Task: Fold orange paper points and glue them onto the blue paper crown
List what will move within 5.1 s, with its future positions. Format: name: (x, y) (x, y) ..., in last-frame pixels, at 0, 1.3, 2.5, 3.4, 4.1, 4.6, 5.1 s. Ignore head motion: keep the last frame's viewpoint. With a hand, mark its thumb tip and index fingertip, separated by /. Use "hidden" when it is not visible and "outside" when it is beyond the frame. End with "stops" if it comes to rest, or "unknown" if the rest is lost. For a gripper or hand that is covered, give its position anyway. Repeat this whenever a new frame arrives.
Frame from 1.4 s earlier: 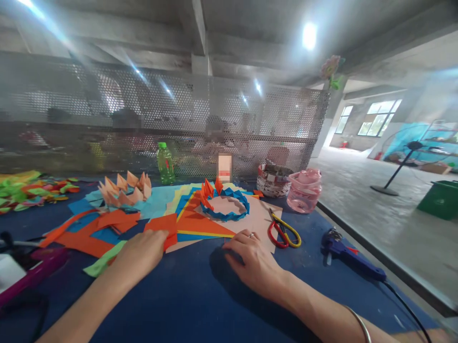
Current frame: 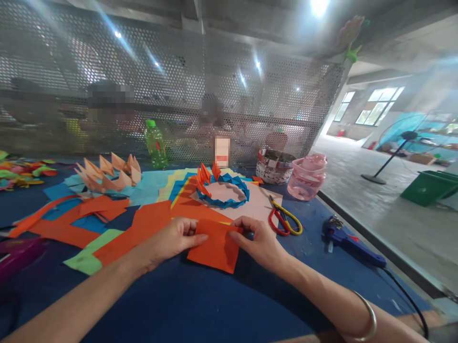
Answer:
orange paper square: (215, 245) (216, 240) (213, 250) (211, 251) (210, 252) (213, 242) (214, 231)
right hand: (232, 233)/(230, 235) (246, 242)/(231, 240) (224, 255)/(227, 244) (217, 259)/(225, 244) (224, 258)/(230, 251) (232, 243)/(231, 229) (226, 234)/(230, 235)

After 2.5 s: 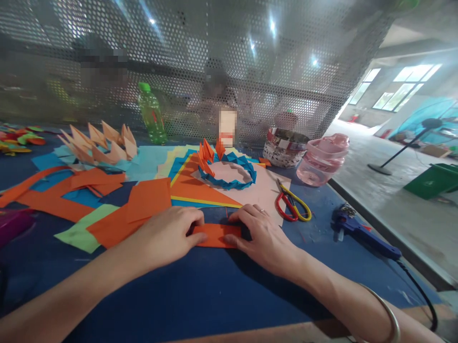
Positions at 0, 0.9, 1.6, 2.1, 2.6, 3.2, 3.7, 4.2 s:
orange paper square: (217, 235) (217, 237) (216, 237) (218, 227) (221, 216) stops
left hand: (206, 233)/(195, 236) (208, 242)/(210, 218) (206, 240)/(208, 228) (214, 238)/(212, 214) (217, 213)/(214, 217) (220, 212)/(215, 218) (222, 220)/(220, 214) (223, 216)/(219, 215)
right hand: (226, 237)/(230, 226) (219, 241)/(227, 226) (226, 240)/(233, 234) (235, 226)/(235, 211) (231, 217)/(234, 217) (235, 210)/(238, 222) stops

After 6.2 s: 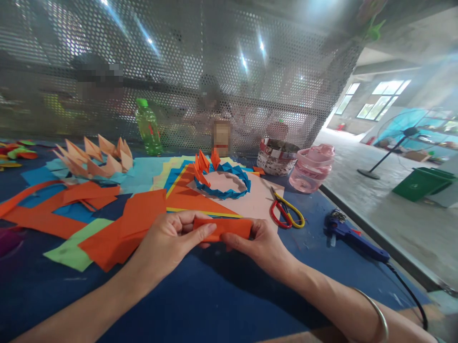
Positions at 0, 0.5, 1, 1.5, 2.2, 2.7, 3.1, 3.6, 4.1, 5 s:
orange paper square: (223, 229) (224, 229) (223, 230) (224, 230) (227, 222) (224, 228) (219, 227) (214, 218) (221, 236) (218, 230)
left hand: (220, 226)/(220, 227) (225, 233)/(223, 223) (225, 239)/(225, 228) (224, 240)/(221, 229) (218, 232)/(201, 237) (224, 237)/(225, 227) (222, 236)/(222, 227) (215, 230)/(214, 224) (220, 243)/(216, 244) (212, 235)/(210, 236)
right hand: (222, 236)/(225, 245) (226, 238)/(228, 243) (226, 238)/(231, 245) (225, 236)/(230, 246) (229, 228)/(234, 238) (226, 234)/(232, 243) (224, 235)/(232, 245) (227, 224)/(237, 236) (239, 158)/(226, 145) (230, 158)/(230, 151)

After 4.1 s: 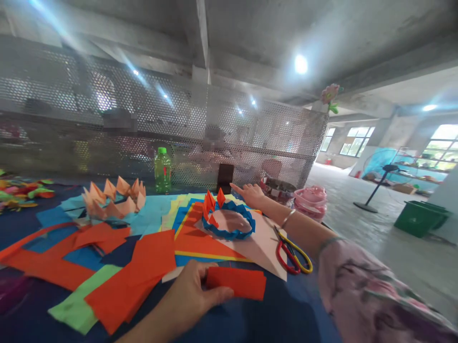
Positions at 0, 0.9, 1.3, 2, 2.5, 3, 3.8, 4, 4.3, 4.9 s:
orange paper square: (236, 283) (232, 276) (233, 274) (222, 254) (227, 261) (221, 254) (226, 255) (227, 253) (226, 250) (225, 244)
left hand: (237, 290)/(231, 292) (228, 282)/(224, 283) (232, 282)/(230, 281) (227, 264)/(222, 262) (229, 272)/(223, 270) (224, 265)/(214, 266) (222, 265)/(213, 271) (221, 264)/(205, 271) (218, 257)/(202, 264) (220, 255)/(202, 256)
right hand: (246, 196)/(234, 185) (235, 195)/(236, 189) (237, 188)/(236, 179) (239, 241)/(226, 259) (232, 274)/(227, 274) (237, 264)/(244, 276) (235, 262)/(236, 268) (236, 261)/(237, 269) (238, 257)/(237, 263) (244, 248)/(247, 258)

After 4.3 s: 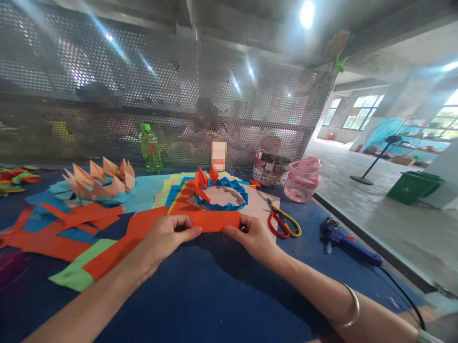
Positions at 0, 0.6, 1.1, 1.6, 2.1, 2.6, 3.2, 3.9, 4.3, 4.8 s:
orange paper square: (214, 221) (212, 216) (210, 224) (207, 233) (209, 235) (211, 224) (213, 226) (213, 224) (215, 222) (217, 225)
left hand: (205, 228)/(191, 235) (206, 225)/(189, 228) (202, 211)/(208, 217) (212, 240)/(216, 231) (215, 241)/(215, 228) (214, 242)/(217, 223) (219, 245)/(218, 224) (217, 241)/(217, 223) (218, 241)/(217, 222) (219, 241)/(217, 229)
right hand: (225, 226)/(226, 232) (231, 219)/(235, 227) (234, 221)/(233, 228) (240, 228)/(230, 230) (219, 249)/(213, 254) (219, 239)/(223, 241) (223, 239)/(226, 245) (223, 237)/(233, 218) (216, 242)/(213, 238) (218, 241)/(222, 249)

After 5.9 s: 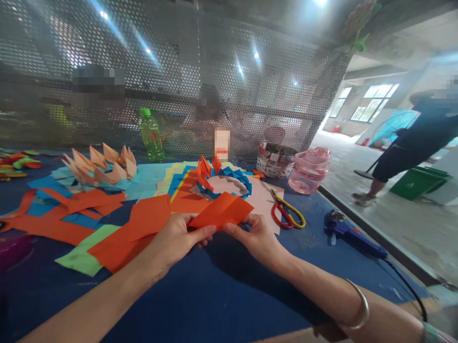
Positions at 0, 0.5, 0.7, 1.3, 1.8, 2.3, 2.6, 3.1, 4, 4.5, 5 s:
orange paper square: (222, 212) (224, 209) (230, 201) (222, 207) (214, 213) (214, 215) (214, 213) (224, 208) (215, 205) stops
left hand: (224, 228)/(212, 233) (220, 226)/(208, 231) (217, 221)/(206, 228) (222, 222)/(214, 210) (222, 231)/(214, 232) (223, 231)/(217, 229) (222, 226)/(216, 230) (214, 223)/(217, 197) (220, 223)/(215, 227) (218, 220)/(210, 225) (215, 220)/(208, 225)
right hand: (222, 224)/(220, 227) (225, 221)/(224, 228) (231, 214)/(231, 224) (226, 223)/(222, 227) (227, 221)/(234, 236) (218, 232)/(223, 240) (222, 227)/(227, 236) (231, 218)/(233, 228) (225, 230)/(230, 240) (223, 232)/(229, 243) (223, 233)/(227, 244)

